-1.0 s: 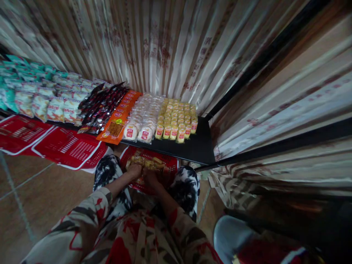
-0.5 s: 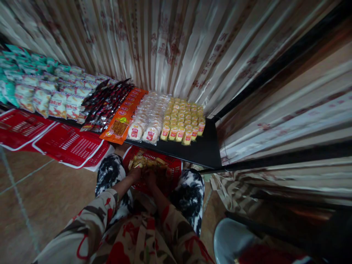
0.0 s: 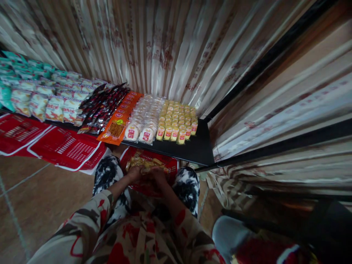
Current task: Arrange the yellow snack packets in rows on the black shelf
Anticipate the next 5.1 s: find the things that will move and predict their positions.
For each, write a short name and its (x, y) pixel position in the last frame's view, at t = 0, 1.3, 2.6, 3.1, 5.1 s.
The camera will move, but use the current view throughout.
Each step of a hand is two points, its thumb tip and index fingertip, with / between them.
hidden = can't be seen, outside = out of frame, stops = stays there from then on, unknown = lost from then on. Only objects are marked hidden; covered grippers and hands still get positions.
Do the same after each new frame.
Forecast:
yellow snack packet: hidden (178, 158) (195, 141) (191, 137) (189, 137)
right hand: (151, 170)/(151, 171) (186, 158)/(184, 157) (194, 148)/(197, 145) (192, 142)/(193, 140) (145, 176)/(143, 174)

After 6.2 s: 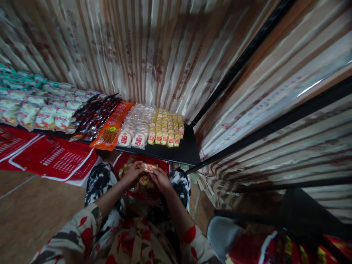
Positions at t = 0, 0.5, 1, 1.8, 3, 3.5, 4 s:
yellow snack packet: (149, 168) (154, 162) (165, 154) (152, 139) stops
left hand: (145, 167)/(144, 163) (151, 162)/(153, 154) (165, 155)/(165, 148) (149, 148)/(153, 143) (145, 176)/(147, 176) (147, 173)/(146, 175) (146, 170)/(148, 165)
right hand: (153, 168)/(154, 168) (158, 167)/(160, 160) (166, 162)/(168, 155) (153, 145)/(155, 142) unknown

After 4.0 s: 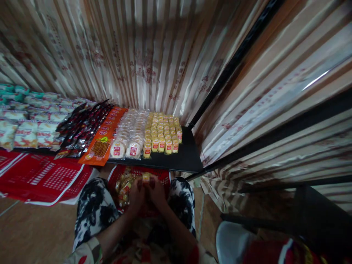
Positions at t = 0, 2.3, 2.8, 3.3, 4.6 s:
yellow snack packet: (146, 178) (154, 151) stops
yellow snack packet: hidden hidden hidden (138, 187) (167, 177)
left hand: (142, 184)/(145, 178) (126, 203)/(126, 199) (125, 198)/(126, 199) (137, 182)/(137, 185) (170, 187)/(170, 175)

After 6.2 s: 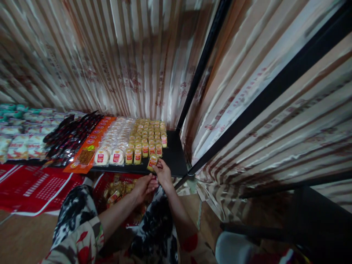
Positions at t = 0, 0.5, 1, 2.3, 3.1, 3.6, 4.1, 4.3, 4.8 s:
yellow snack packet: (152, 163) (146, 155) stops
yellow snack packet: hidden hidden hidden hidden (139, 194) (146, 187) (167, 164) (171, 154) (167, 144)
left hand: (152, 175)/(155, 178) (144, 172)/(149, 163) (144, 170)/(148, 161) unknown
right hand: (153, 166)/(155, 160) (149, 160)/(150, 155) (149, 161)/(147, 157) (145, 191)/(143, 190) (142, 196)/(141, 189) (147, 194)/(148, 186) (166, 171)/(169, 161) (169, 159)/(173, 151) (165, 149)/(169, 142)

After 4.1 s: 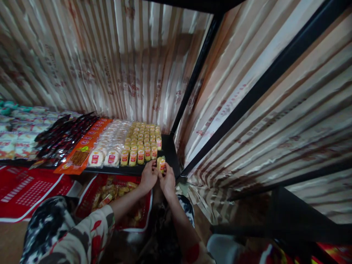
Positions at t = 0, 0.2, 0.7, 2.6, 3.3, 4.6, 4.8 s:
yellow snack packet: (161, 165) (165, 155) (161, 146) stops
yellow snack packet: hidden hidden hidden hidden hidden (157, 168) (162, 159)
left hand: (155, 170)/(156, 163) (158, 164)/(162, 158) (157, 163)/(161, 156) (129, 188)/(128, 183) (127, 184)/(126, 182) (149, 177)/(149, 171) (155, 171)/(159, 165)
right hand: (160, 172)/(163, 163) (164, 161)/(167, 154) (160, 152)/(163, 145) unknown

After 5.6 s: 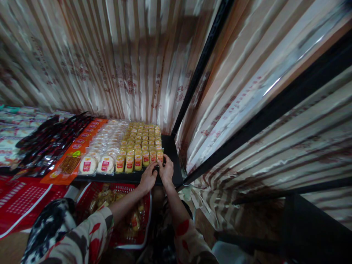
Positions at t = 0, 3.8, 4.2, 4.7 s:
yellow snack packet: hidden (132, 199) (132, 203) (138, 204)
left hand: (155, 172)/(159, 163) (127, 200)/(127, 203) (131, 195)/(129, 198) (134, 199)/(134, 192)
right hand: (160, 161)/(163, 155) (129, 206)/(130, 195) (135, 205)/(136, 197) (141, 203)/(138, 197)

